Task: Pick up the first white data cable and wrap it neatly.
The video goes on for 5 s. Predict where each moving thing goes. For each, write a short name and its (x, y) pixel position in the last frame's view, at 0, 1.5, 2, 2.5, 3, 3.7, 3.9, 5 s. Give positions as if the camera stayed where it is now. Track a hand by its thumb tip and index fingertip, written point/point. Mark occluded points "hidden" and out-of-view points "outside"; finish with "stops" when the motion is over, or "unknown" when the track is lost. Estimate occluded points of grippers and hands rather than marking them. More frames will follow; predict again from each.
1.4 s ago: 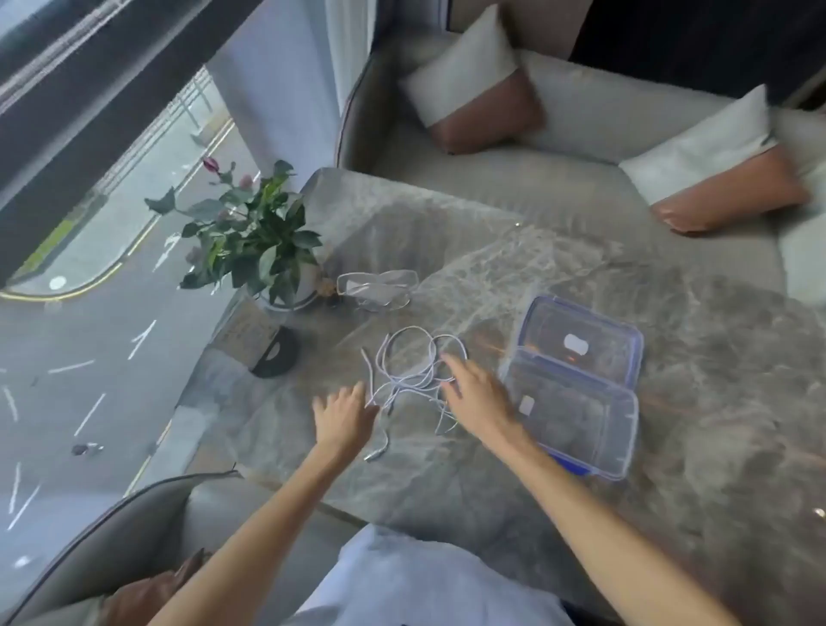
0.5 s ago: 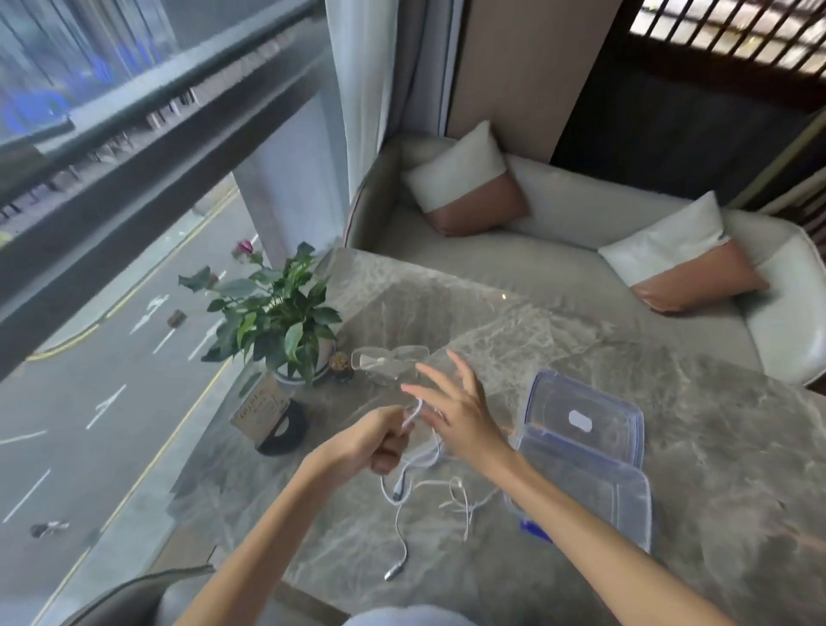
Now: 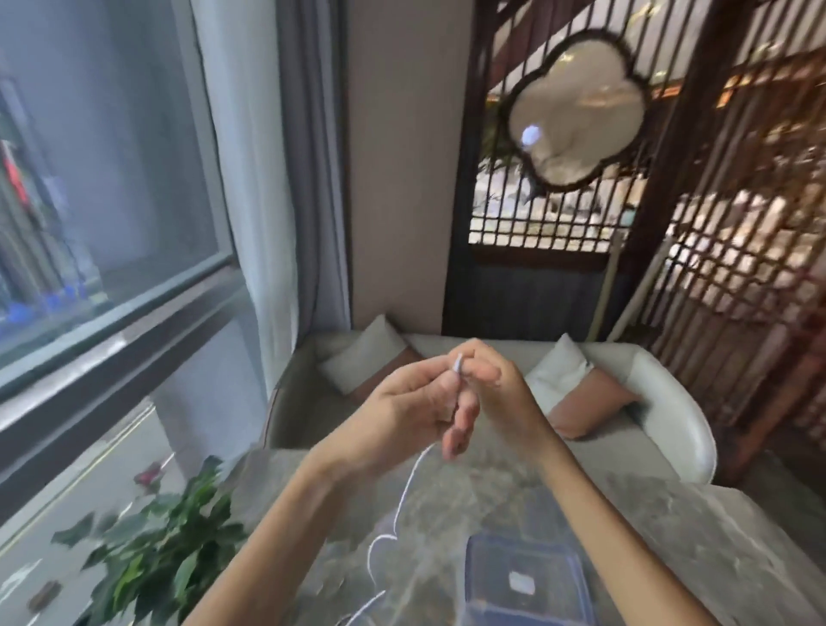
white data cable (first): (419, 465) (738, 407) (725, 414) (712, 404) (764, 467) (684, 380) (640, 362) (715, 441)
left hand: (461, 377)/(497, 381) (820, 424)/outside outside outside outside outside (730, 387)/(735, 343) outside
right hand: (451, 369)/(446, 379) outside (812, 359)/(807, 374) (753, 370)/(751, 396) outside (763, 400)/(768, 436) (820, 511)/(773, 505) outside

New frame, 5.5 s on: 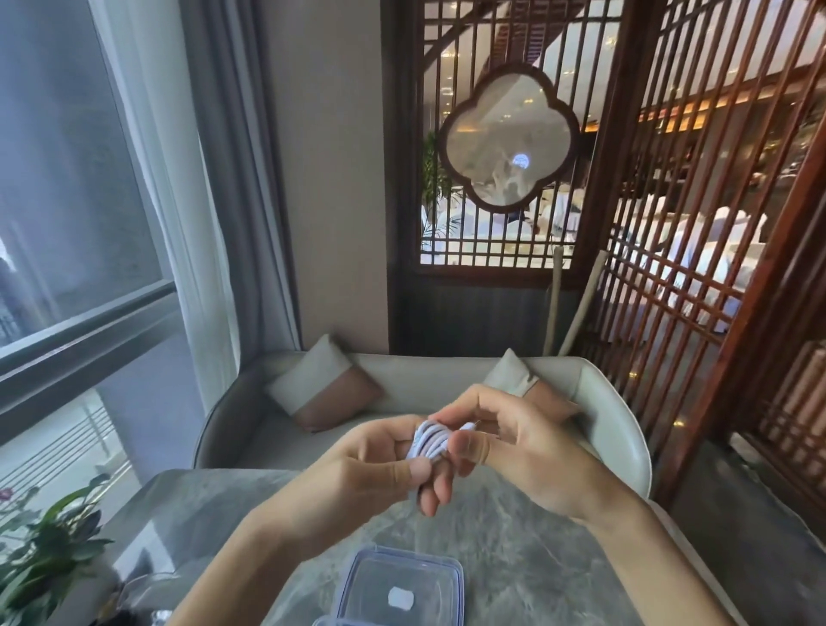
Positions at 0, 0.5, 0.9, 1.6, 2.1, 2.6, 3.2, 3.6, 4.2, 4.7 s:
white data cable (first): (429, 444) (447, 462) (441, 452) (448, 445) (470, 453) (469, 463) (472, 488) (464, 487) (474, 484) (502, 490)
left hand: (440, 461)/(459, 462) (455, 480)/(476, 480) (434, 452)/(439, 424) (455, 436)/(432, 434) (419, 408)/(427, 406) (477, 482)/(455, 452) (488, 487)/(466, 503) (463, 468)/(436, 497) (462, 475)/(472, 496) (466, 490)/(437, 513)
right hand: (448, 436)/(429, 422) (457, 452)/(456, 446) (452, 453)/(455, 437) (461, 413)/(452, 417) (481, 410)/(468, 421) (481, 415)/(465, 425) (471, 427)/(456, 434) (461, 443)/(450, 455) (484, 429)/(459, 427) (506, 438)/(490, 453)

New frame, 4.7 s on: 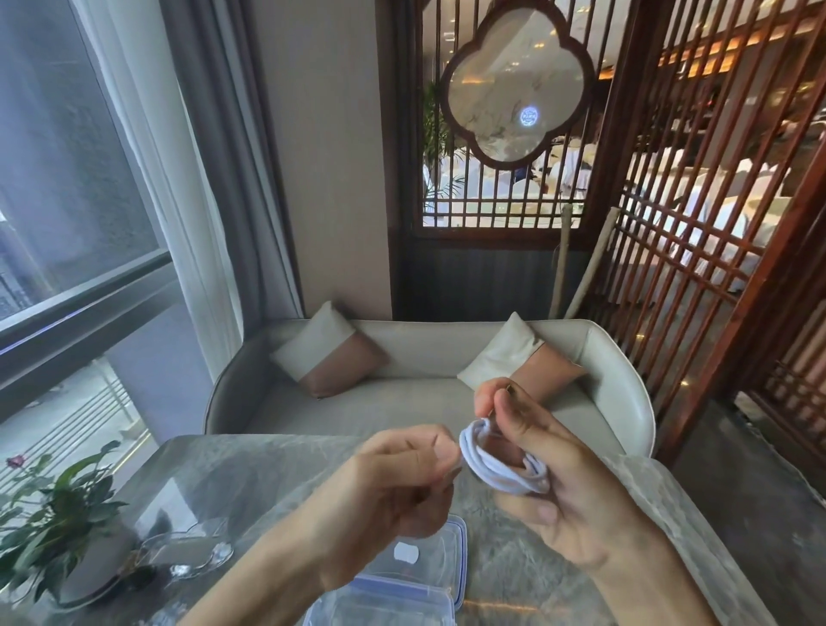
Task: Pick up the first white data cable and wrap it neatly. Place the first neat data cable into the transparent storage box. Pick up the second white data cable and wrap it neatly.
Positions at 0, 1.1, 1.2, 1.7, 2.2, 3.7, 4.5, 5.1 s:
white data cable (first): (499, 461) (465, 466) (462, 482) (423, 460) (400, 463) (347, 623) stops
white data cable (second): (213, 609) (213, 609) (213, 609) (213, 609) (213, 609) (213, 609) (213, 613) (204, 579)
left hand: (461, 461)/(429, 485) (435, 454)/(377, 493) (426, 482)/(365, 512) (415, 460)/(397, 482) (380, 437)/(390, 485) outside outside (183, 603)/(181, 603)
right hand: (504, 406)/(487, 422) (461, 414)/(451, 439) (464, 427)/(449, 450) (442, 422)/(428, 434) (422, 453)/(410, 441) outside (265, 584)/(267, 591) (244, 599)/(240, 595)

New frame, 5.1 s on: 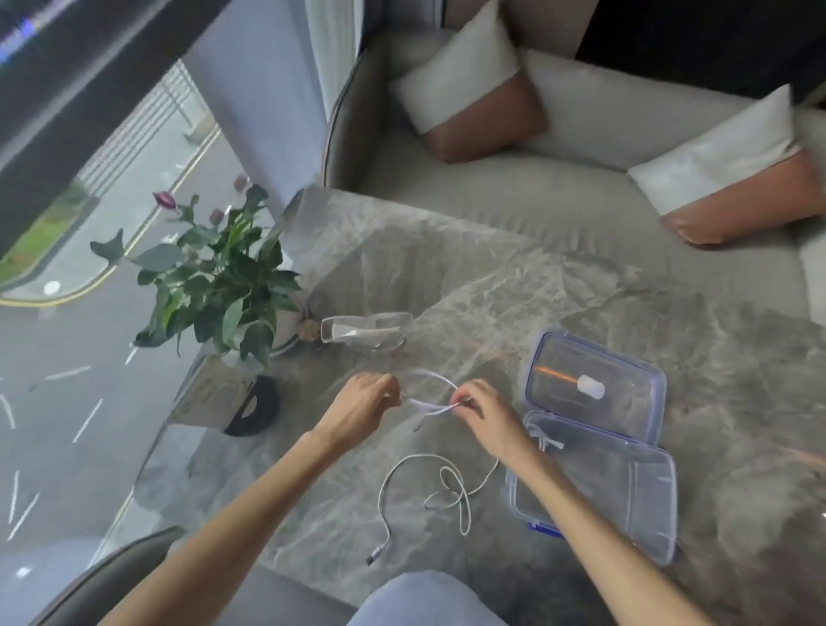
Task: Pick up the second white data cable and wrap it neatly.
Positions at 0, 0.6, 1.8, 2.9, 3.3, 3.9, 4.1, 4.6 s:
white data cable (second): (429, 395) outside hidden hidden hidden hidden hidden outside
left hand: (397, 401)/(393, 400) outside unknown
right hand: (457, 412)/(454, 408) outside unknown

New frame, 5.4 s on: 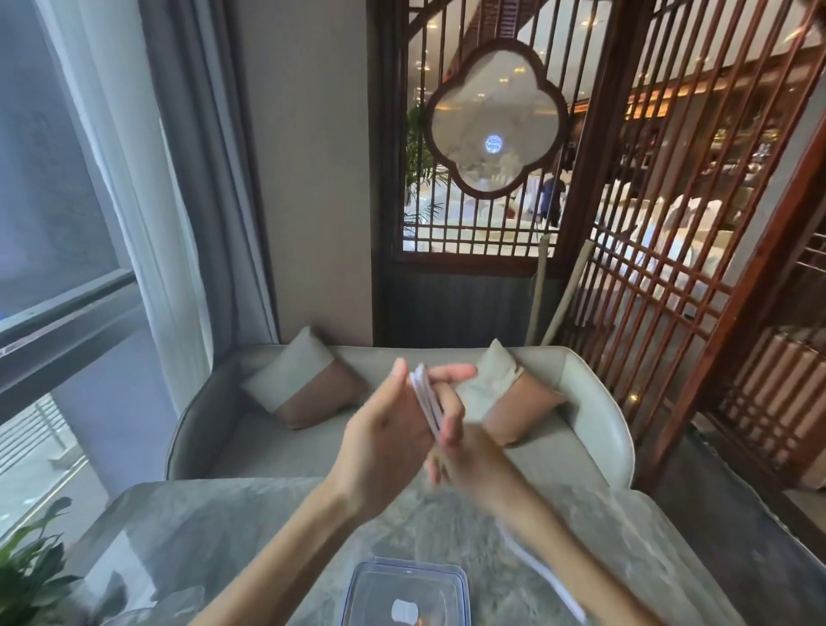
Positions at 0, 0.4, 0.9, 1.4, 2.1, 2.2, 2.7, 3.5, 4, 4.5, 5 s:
white data cable (second): (426, 400) (450, 458) (403, 426) (420, 421) (418, 418) (403, 416) (388, 427) (451, 413) (392, 417) (397, 423) (408, 437)
left hand: (412, 361)/(480, 381) (437, 405)/(495, 469) (407, 379)/(440, 416) (421, 383)/(430, 430) (431, 406)/(463, 453) (414, 398)/(444, 461) (397, 384)/(400, 417) (375, 412)/(381, 398) (375, 411)/(396, 416) (370, 392)/(389, 408) (384, 397)/(397, 422)
right hand: (408, 425)/(408, 457) (468, 377)/(457, 393) (423, 442)/(400, 434) (432, 426)/(425, 453) (456, 481)/(412, 434) (451, 475)/(397, 429) (439, 404)/(422, 383) (460, 420)/(451, 405) (405, 434)/(416, 412) (421, 414)/(398, 421) (416, 456)/(392, 446)

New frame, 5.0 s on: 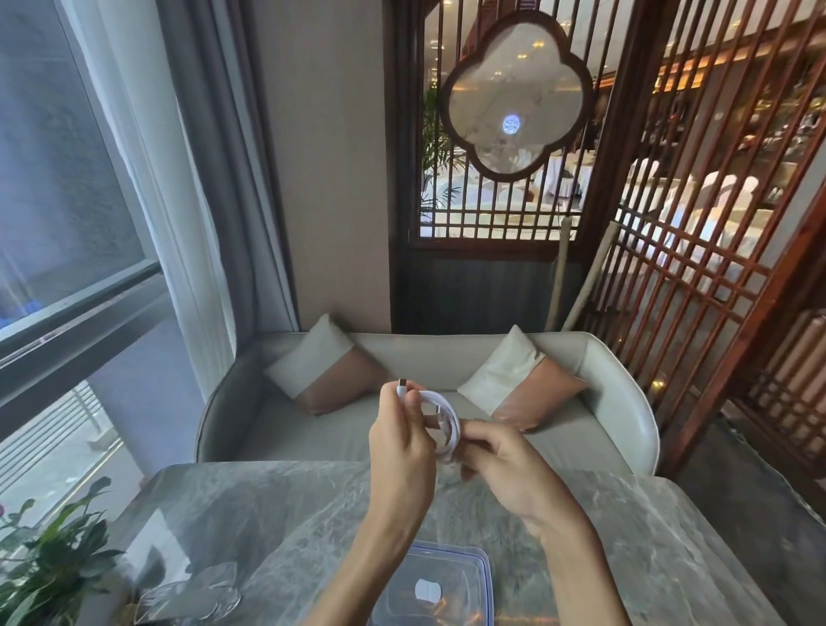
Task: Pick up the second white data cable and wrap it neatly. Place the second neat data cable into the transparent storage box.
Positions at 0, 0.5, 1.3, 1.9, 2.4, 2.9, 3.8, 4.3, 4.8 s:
white data cable (second): (435, 423) (441, 430) (420, 423) (418, 431) (404, 443) (402, 462) (396, 452) (377, 478) outside
left hand: (411, 384)/(424, 408) (425, 405)/(438, 425) (399, 406)/(413, 425) (368, 422)/(379, 418) (395, 443)/(372, 433) (405, 460)/(421, 466) (366, 437)/(373, 432) (367, 474)/(367, 452) outside
right hand: (443, 443)/(419, 433) (450, 421)/(445, 410) (436, 411)/(443, 408) (441, 428)/(432, 411) (422, 436)/(418, 411) (411, 446)/(403, 425) (411, 447)/(406, 430) (395, 482)/(391, 460) outside

